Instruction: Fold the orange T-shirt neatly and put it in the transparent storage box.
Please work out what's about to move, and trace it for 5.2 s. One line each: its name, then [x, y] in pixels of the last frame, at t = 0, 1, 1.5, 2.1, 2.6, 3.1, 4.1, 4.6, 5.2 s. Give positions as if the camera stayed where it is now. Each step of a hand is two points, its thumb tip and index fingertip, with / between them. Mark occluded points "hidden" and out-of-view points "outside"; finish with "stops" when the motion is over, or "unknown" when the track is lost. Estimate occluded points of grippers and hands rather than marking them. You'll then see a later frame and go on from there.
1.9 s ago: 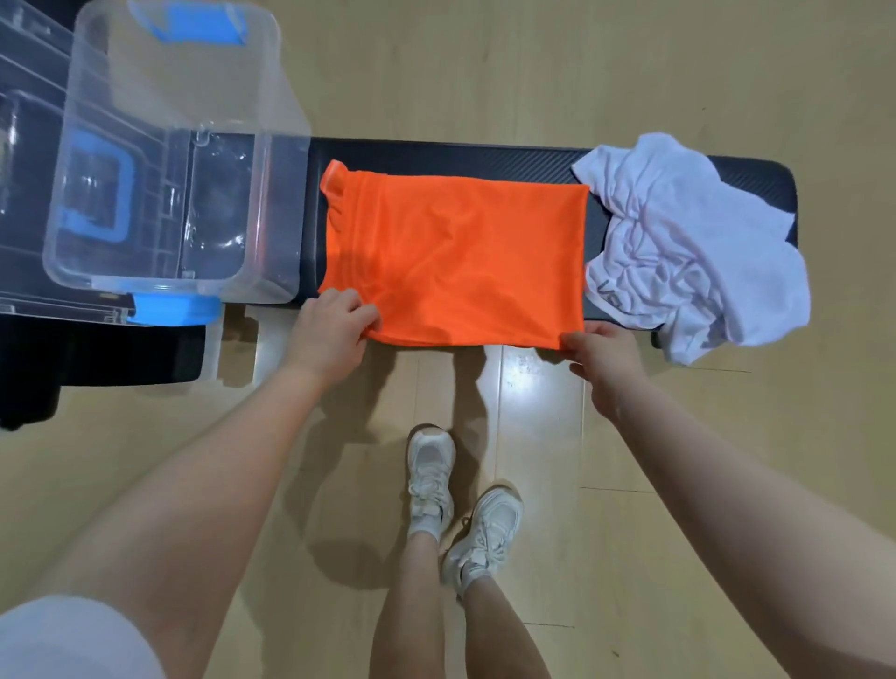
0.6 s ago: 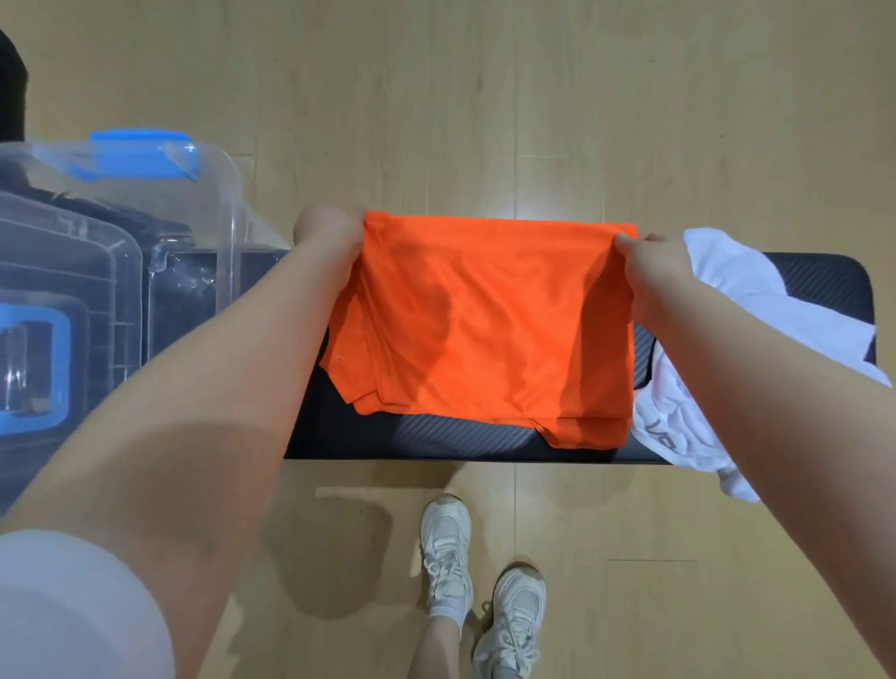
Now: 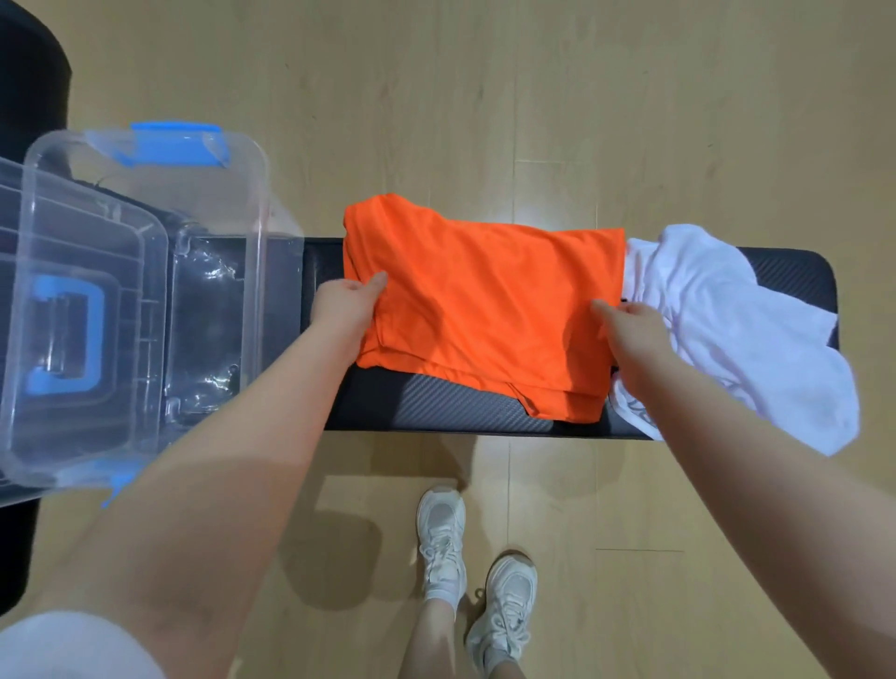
orange T-shirt: [487, 308] [486, 332] [487, 329] [491, 328] [476, 322] [484, 318] [484, 312] [497, 315] [593, 348]
left hand: [384, 270]/[375, 299] [368, 283]/[363, 242] [383, 209]/[378, 234] [337, 225]/[335, 237] [326, 235]/[306, 208] [386, 276]/[340, 235] [556, 424]/[557, 431] [566, 360]/[595, 322] [590, 488]/[584, 495]
right hand: [591, 301]/[602, 325] [591, 323]/[600, 343] [631, 249]/[624, 266] [621, 257]/[643, 240] [465, 281]/[477, 229] [533, 289]/[547, 243] [608, 258]/[612, 264] [598, 254]/[603, 266] [717, 284]/[730, 288]

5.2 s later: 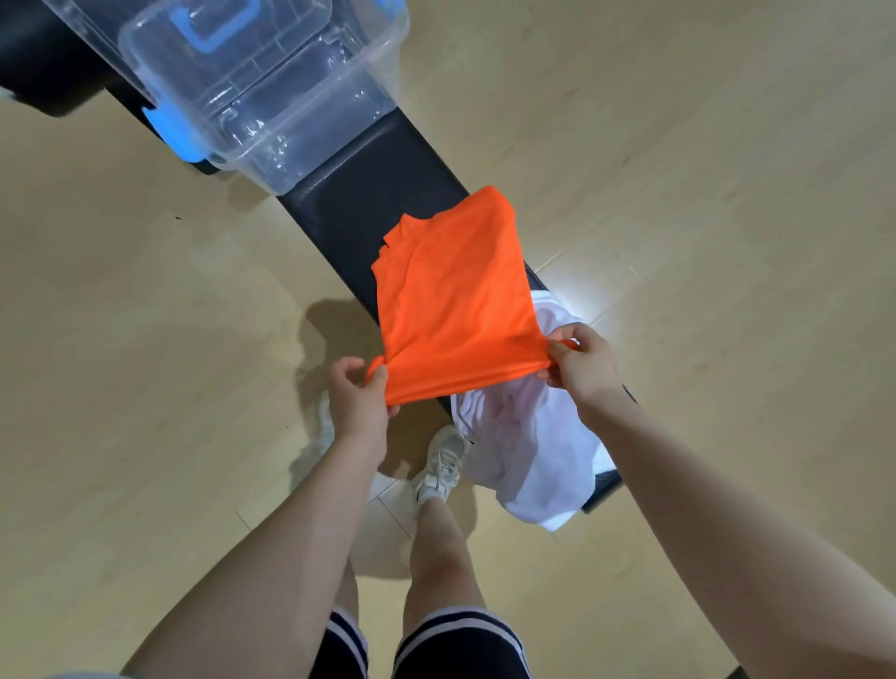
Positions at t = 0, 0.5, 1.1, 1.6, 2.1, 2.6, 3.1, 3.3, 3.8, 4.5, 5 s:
orange T-shirt: [456, 301] [454, 258] [441, 250] [438, 254] [440, 253] [438, 246] [477, 317] [450, 288] [433, 270] [434, 270] [401, 298]
left hand: [378, 363]/[372, 363] [395, 254]/[380, 269] [395, 230]/[381, 193] [437, 296]/[417, 228] [409, 341]/[404, 309] [393, 306]/[402, 294] [397, 288]/[404, 282] [378, 271]/[387, 272] [383, 280]/[388, 261] [367, 247]/[363, 239] [342, 281]/[344, 266]
right hand: [555, 346]/[552, 346] [525, 224]/[526, 240] [491, 199]/[514, 183] [452, 244]/[460, 207] [484, 313]/[492, 288] [505, 293]/[504, 290] [512, 226]/[517, 239] [480, 207]/[483, 216] [427, 287]/[432, 254] [440, 335]/[452, 345] [399, 358]/[403, 369]

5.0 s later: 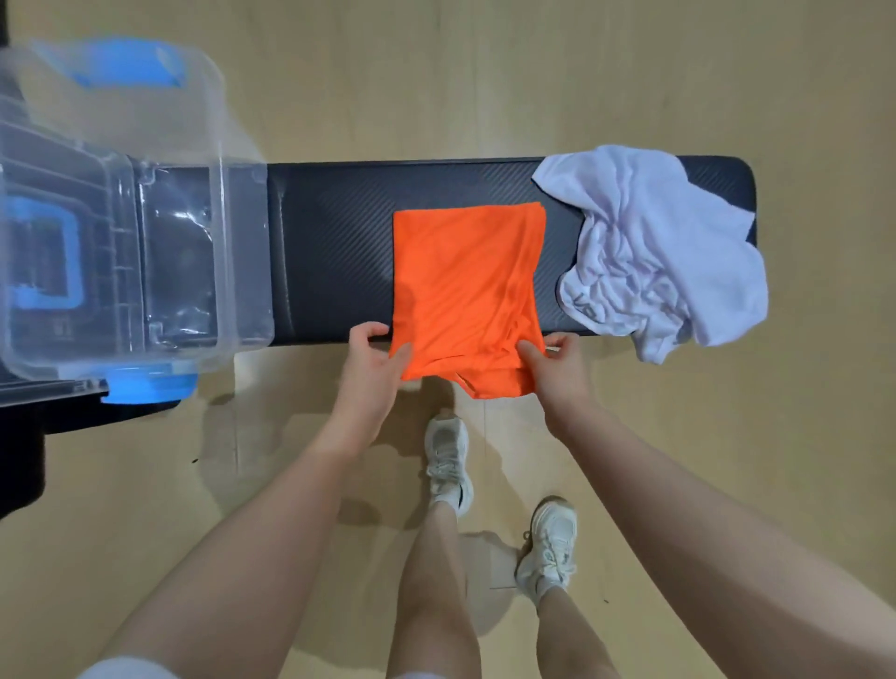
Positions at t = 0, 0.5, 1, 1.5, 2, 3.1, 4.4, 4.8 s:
orange T-shirt: [468, 297] [505, 347] [517, 292] [498, 276] [503, 271] [497, 281] [16, 295] outside
left hand: [411, 340]/[395, 329] [438, 404]/[446, 384] [458, 298]/[467, 299] [433, 261]/[439, 267] [447, 268]/[462, 262] [449, 309]/[416, 308] outside outside
right hand: [520, 341]/[537, 344] [575, 407]/[553, 375] [563, 280]/[567, 291] [557, 239]/[560, 253] [571, 232]/[569, 241] [512, 270]/[506, 221] [135, 221]/[132, 147] [51, 215]/[86, 184]

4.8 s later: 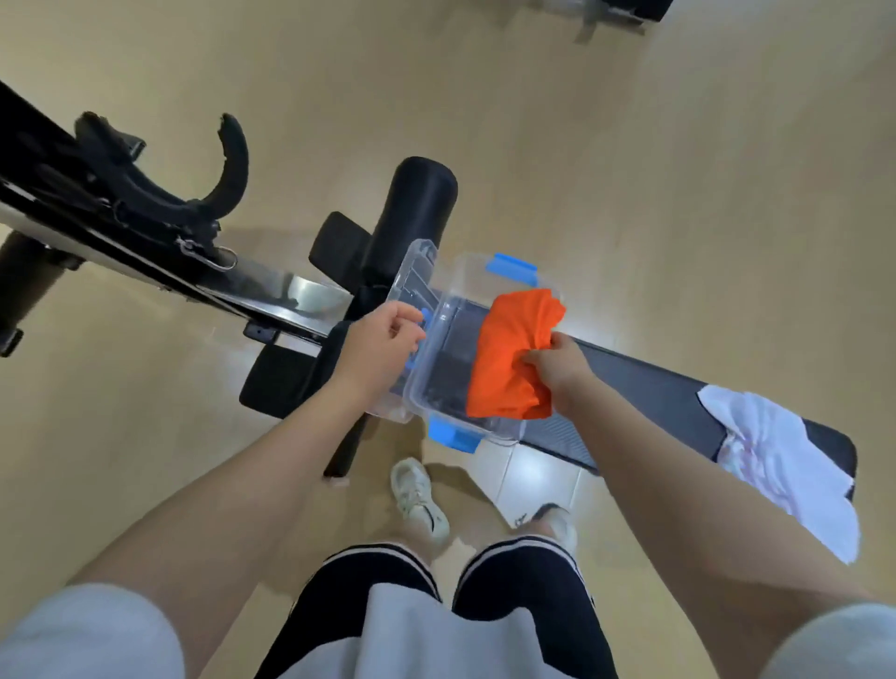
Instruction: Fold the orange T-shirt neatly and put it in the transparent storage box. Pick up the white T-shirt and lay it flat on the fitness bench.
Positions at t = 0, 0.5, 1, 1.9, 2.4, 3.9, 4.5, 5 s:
orange T-shirt: [512, 356] [465, 346] [489, 349] [484, 358] [492, 361] [469, 357] stops
white sleeveless T-shirt: [784, 462] [784, 462] [784, 462] [784, 462] [784, 462] [784, 462] [762, 468] outside
left hand: [408, 324]/[424, 319] [403, 291]/[417, 286] [471, 318]/[483, 315] [465, 376]/[467, 353] [474, 383]/[456, 372] [857, 474]/[856, 476] [745, 463]/[761, 462] outside
right hand: [521, 361]/[525, 345] [489, 355]/[495, 353] [531, 363]/[522, 360] [477, 335]/[485, 329] [505, 352]/[501, 343] outside/[882, 540] [786, 500]/[780, 485] outside

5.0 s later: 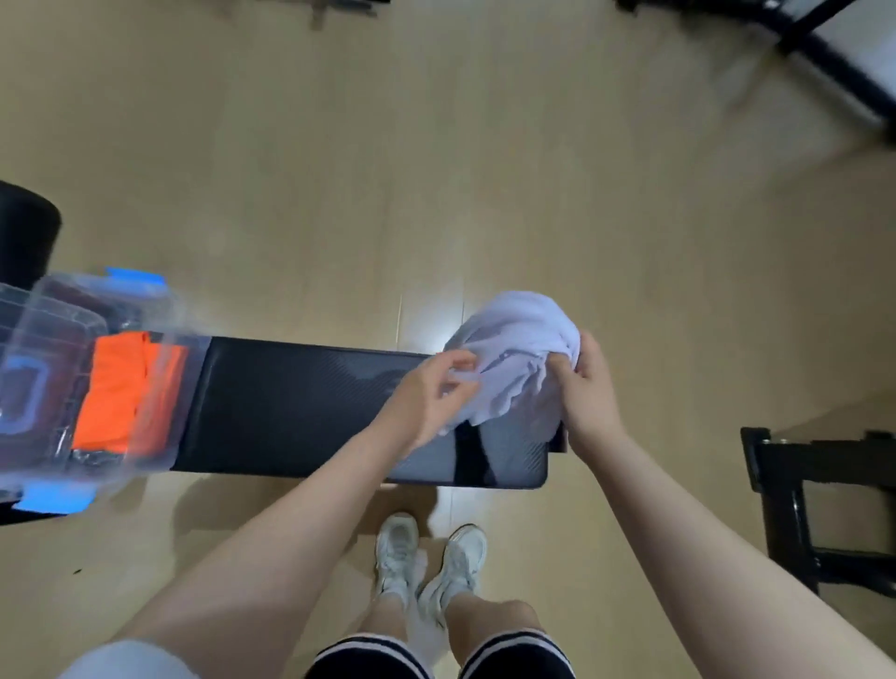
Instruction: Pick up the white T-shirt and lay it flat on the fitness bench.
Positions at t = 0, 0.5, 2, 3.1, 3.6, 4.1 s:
white sleeveless T-shirt: [515, 357] [692, 329] outside outside outside hidden
left hand: [475, 384]/[479, 361] [668, 279]/[677, 295] outside outside unknown
right hand: [548, 349]/[542, 343] [822, 190]/[829, 195] outside outside outside outside

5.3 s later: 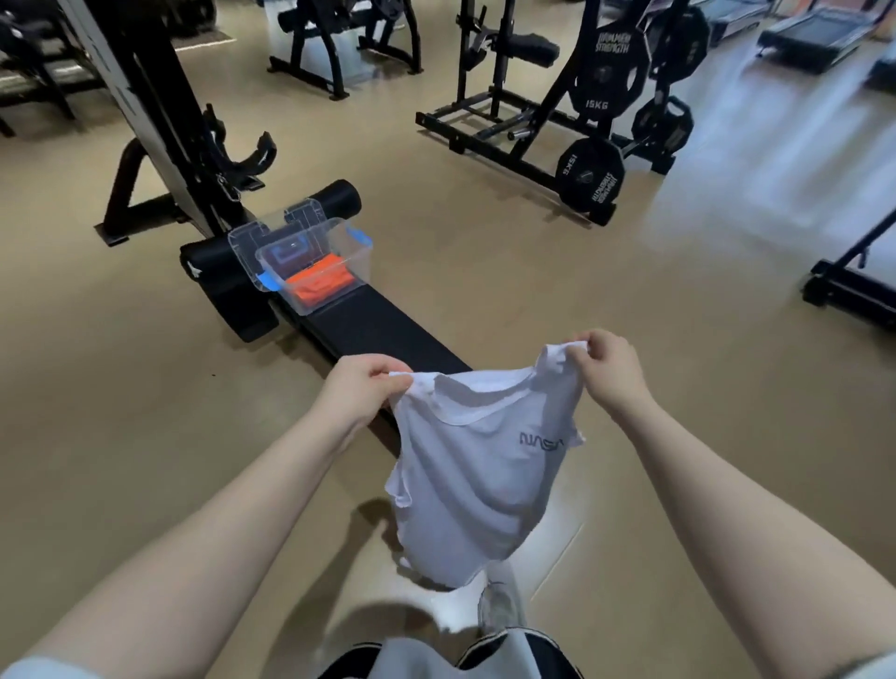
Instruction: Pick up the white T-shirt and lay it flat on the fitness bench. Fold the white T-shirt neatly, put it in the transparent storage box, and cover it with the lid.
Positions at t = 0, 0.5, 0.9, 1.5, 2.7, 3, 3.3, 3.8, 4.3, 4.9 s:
white sleeveless T-shirt: [476, 462] [458, 364] [417, 361] [422, 379] [416, 395] [416, 395] [427, 402] [435, 412] [419, 393] [425, 397]
left hand: [405, 380]/[415, 380] [343, 292]/[353, 288] [309, 285]/[313, 282] [310, 310]/[312, 309] [421, 438]/[405, 441] [442, 475]/[447, 478] [461, 470]/[463, 470] [431, 483]/[439, 480] [414, 491]/[420, 474] [399, 463]/[394, 471]
right hand: [576, 350]/[568, 351] [504, 234]/[496, 233] [411, 241]/[405, 247] [390, 277]/[390, 272] [514, 399]/[517, 397] [528, 425]/[529, 415] [519, 430]/[511, 421] [524, 434]/[515, 423] [539, 411]/[532, 408] [550, 375]/[551, 379]

